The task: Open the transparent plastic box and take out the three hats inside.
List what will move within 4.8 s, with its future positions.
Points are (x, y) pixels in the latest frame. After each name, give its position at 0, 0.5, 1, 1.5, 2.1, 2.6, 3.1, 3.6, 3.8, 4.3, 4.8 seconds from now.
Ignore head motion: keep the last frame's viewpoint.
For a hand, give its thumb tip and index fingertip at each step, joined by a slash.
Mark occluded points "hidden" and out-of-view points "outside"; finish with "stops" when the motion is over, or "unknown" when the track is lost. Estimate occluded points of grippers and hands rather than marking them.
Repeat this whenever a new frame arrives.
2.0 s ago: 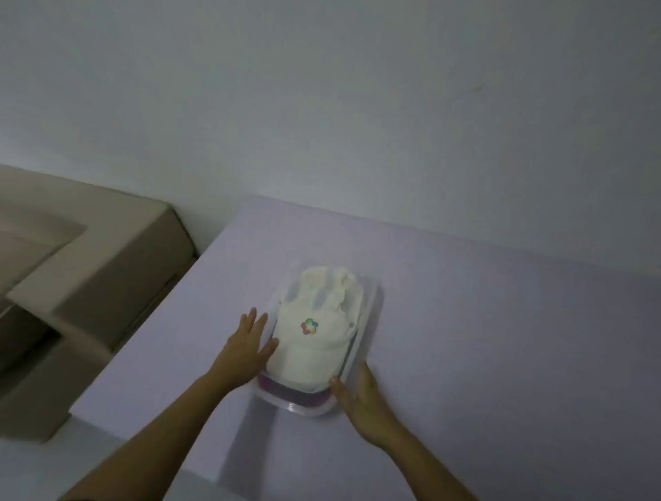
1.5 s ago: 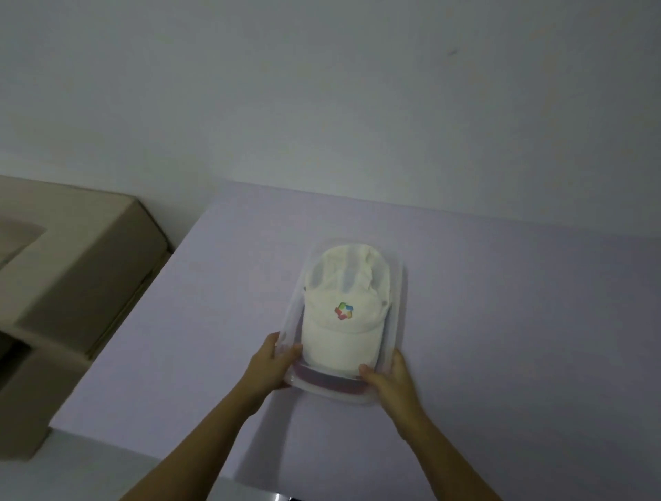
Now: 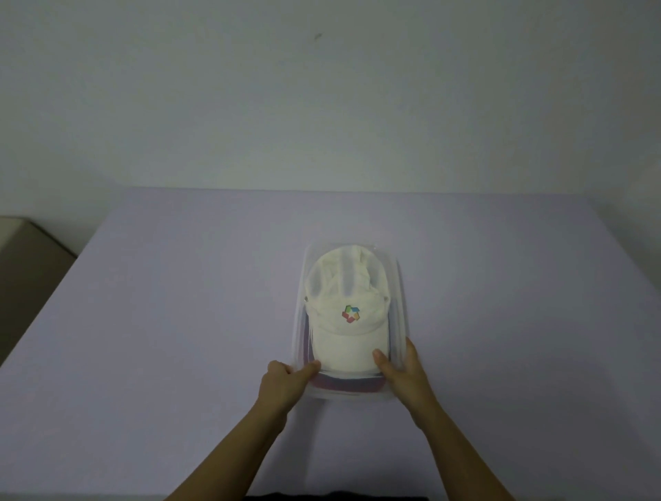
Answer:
transparent plastic lid: (349, 321) (340, 299) (252, 323) stops
white cap with colorful logo: (349, 311) (348, 313) (348, 313) (348, 313) (345, 311) (375, 238) (434, 276) (433, 250) (437, 237) stops
navy cap with maroon brim: hidden hidden (346, 329) (346, 329) (346, 329) (346, 329) (346, 329) (346, 329) (346, 329) (347, 315) (421, 285)
left hand: (317, 359)/(298, 374) (287, 340)/(271, 318) (206, 362)/(197, 345) (218, 361)/(198, 345) (301, 319)/(286, 304) (298, 316)/(289, 307) stops
right hand: (374, 350)/(394, 332) (407, 337)/(407, 332) (384, 378)/(402, 329) (381, 370)/(397, 320) (369, 382)/(345, 318) (412, 298)/(408, 257) (467, 336)/(440, 296) (416, 292)/(408, 259) (349, 367)/(335, 325) (356, 359)/(339, 310) (470, 352)/(449, 308)

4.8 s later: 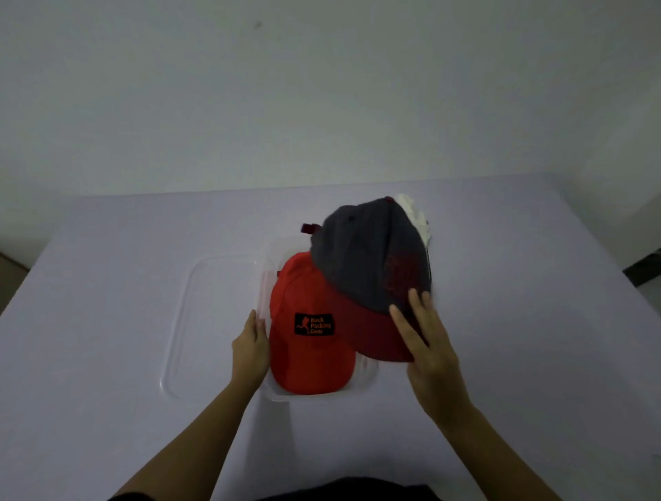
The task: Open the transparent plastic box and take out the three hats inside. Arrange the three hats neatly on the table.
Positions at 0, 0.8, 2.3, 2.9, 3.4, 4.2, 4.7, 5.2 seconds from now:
navy cap with maroon brim: (376, 277) (413, 320) (415, 315) (415, 315) (415, 315) (416, 317) (412, 314) (415, 307)
red cap with black patch: (310, 323) (310, 323) (316, 270) (532, 275) (507, 295) stops
left hand: (260, 319)/(252, 312) (260, 318)/(252, 311) (273, 261)/(289, 271) (496, 273)/(501, 290) (488, 317)/(470, 296) (433, 372)/(406, 329) (422, 375)/(427, 328) (431, 353)/(444, 311)
right hand: (425, 340)/(398, 299) (452, 379)/(417, 337) (341, 320)/(344, 281) (540, 333)/(578, 300) (553, 359)/(535, 314) (447, 369)/(454, 322) (456, 368)/(455, 330) (451, 343)/(438, 320)

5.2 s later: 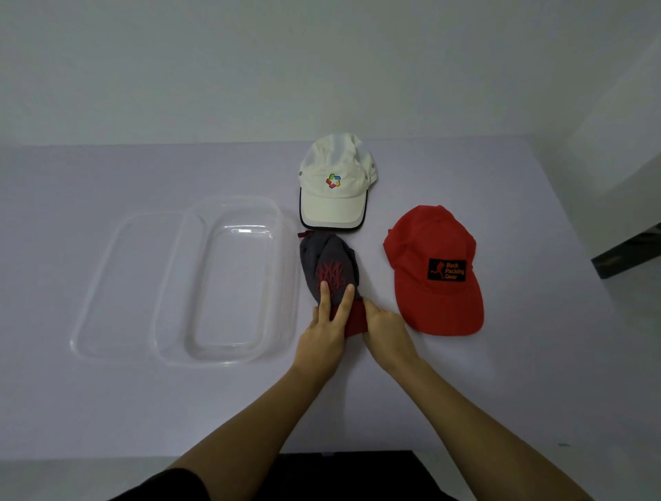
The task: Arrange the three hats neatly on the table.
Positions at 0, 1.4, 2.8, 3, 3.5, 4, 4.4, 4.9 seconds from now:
navy cap with maroon brim: (332, 279) (337, 270) (343, 291) (343, 290) (341, 301) (344, 294) (337, 298) (329, 290)
left hand: (341, 327)/(350, 285) (311, 316)/(305, 283) (310, 204)/(336, 207) (309, 207)/(332, 213) (314, 248)/(311, 266) (322, 325)/(309, 280) (333, 354)/(314, 309) (323, 334)/(303, 293)
right hand: (367, 318)/(359, 293) (368, 314)/(372, 263) (379, 264)/(364, 233) (369, 271)/(351, 244) (356, 269)/(356, 269) (392, 344)/(378, 289) (353, 358)/(369, 303) (337, 337)/(358, 295)

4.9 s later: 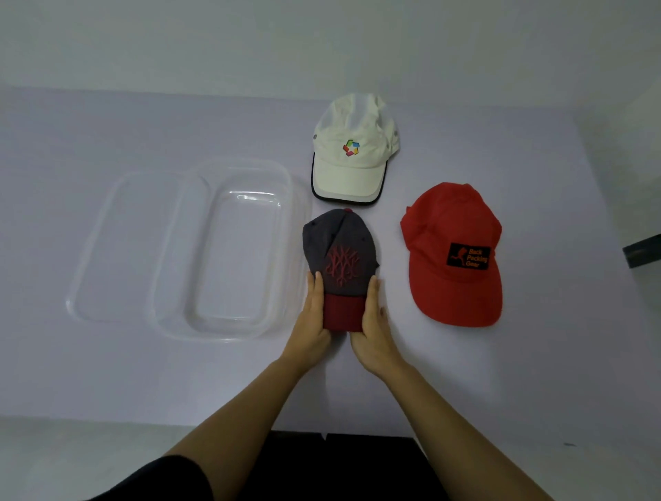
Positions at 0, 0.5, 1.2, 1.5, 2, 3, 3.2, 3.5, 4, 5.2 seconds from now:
red cap with black patch: (458, 254) (458, 254) (453, 252) (450, 259) (476, 240) (500, 231) (483, 241) (476, 243) (476, 246) (465, 291)
left hand: (333, 315)/(314, 269) (316, 342)/(318, 281) (441, 302)/(432, 258) (436, 339)/(434, 283) (491, 285)/(450, 230) (465, 295)/(461, 223) (446, 233)/(463, 227) (438, 223)/(469, 234) (472, 161)/(464, 163) (461, 218)/(444, 227)
right hand: (347, 318)/(374, 276) (390, 341)/(393, 283) (474, 316)/(482, 284) (488, 305)/(503, 272) (519, 285)/(518, 251) (546, 283)/(560, 237) (519, 292)/(550, 242) (498, 292)/(525, 246) (510, 295)/(539, 247) (484, 236)/(482, 239)

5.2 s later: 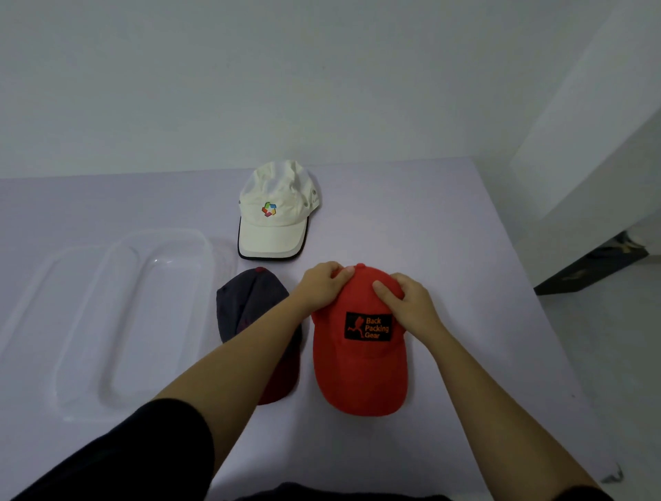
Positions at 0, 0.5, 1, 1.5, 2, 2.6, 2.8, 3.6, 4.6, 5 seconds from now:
white cap with colorful logo: (274, 209) (274, 209) (274, 209) (274, 209) (274, 209) (274, 209) (272, 208) (272, 185) (267, 172) (272, 173)
red cap with black patch: (362, 337) (365, 332) (357, 321) (356, 316) (359, 324) (353, 325) stops
left hand: (354, 267)/(347, 276) (333, 330)/(340, 300) (356, 406)/(333, 345) (361, 361)/(327, 324) (340, 389)/(332, 325) (256, 237)/(252, 197) (260, 254)/(252, 215) (260, 222)/(263, 189) (257, 188)/(252, 171) (227, 205)/(224, 156)
right hand: (374, 282)/(377, 284) (424, 347)/(409, 312) (386, 370)/(390, 345) (362, 351)/(369, 319) (387, 392)/(393, 334) (291, 253)/(289, 215) (279, 267)/(285, 216) (281, 224)/(284, 188) (270, 208)/(282, 174) (288, 218)/(274, 176)

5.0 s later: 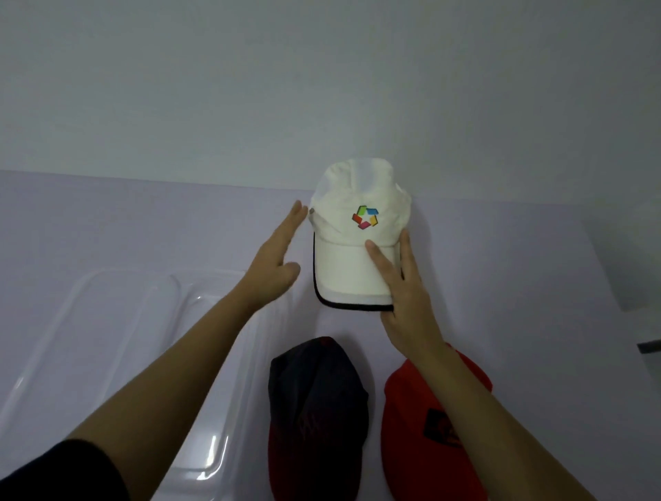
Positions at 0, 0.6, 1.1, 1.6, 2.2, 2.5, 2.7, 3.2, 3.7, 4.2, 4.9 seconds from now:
white cap with colorful logo: (359, 227) (326, 246) (351, 266) (354, 280) (367, 281) (359, 285) (359, 281) (375, 248) (369, 261) (353, 267) (337, 270)
left hand: (298, 260)/(303, 200) (330, 202)/(332, 217) (360, 220)/(349, 219) (357, 248)/(345, 244) (364, 203)/(356, 237) (359, 212)/(362, 235) (359, 217)/(354, 237) (344, 250)/(352, 251) (339, 262)/(336, 264) (339, 211)/(324, 228) (378, 225)/(363, 239)
right hand: (374, 289)/(368, 239) (360, 305)/(376, 231) (388, 218)/(383, 216) (389, 229)/(386, 243) (422, 205)/(406, 207) (432, 272)/(377, 270) (404, 306)/(367, 280) (397, 270)/(397, 236) (395, 294)/(377, 270) (385, 299)/(361, 282) (370, 313)/(337, 286)

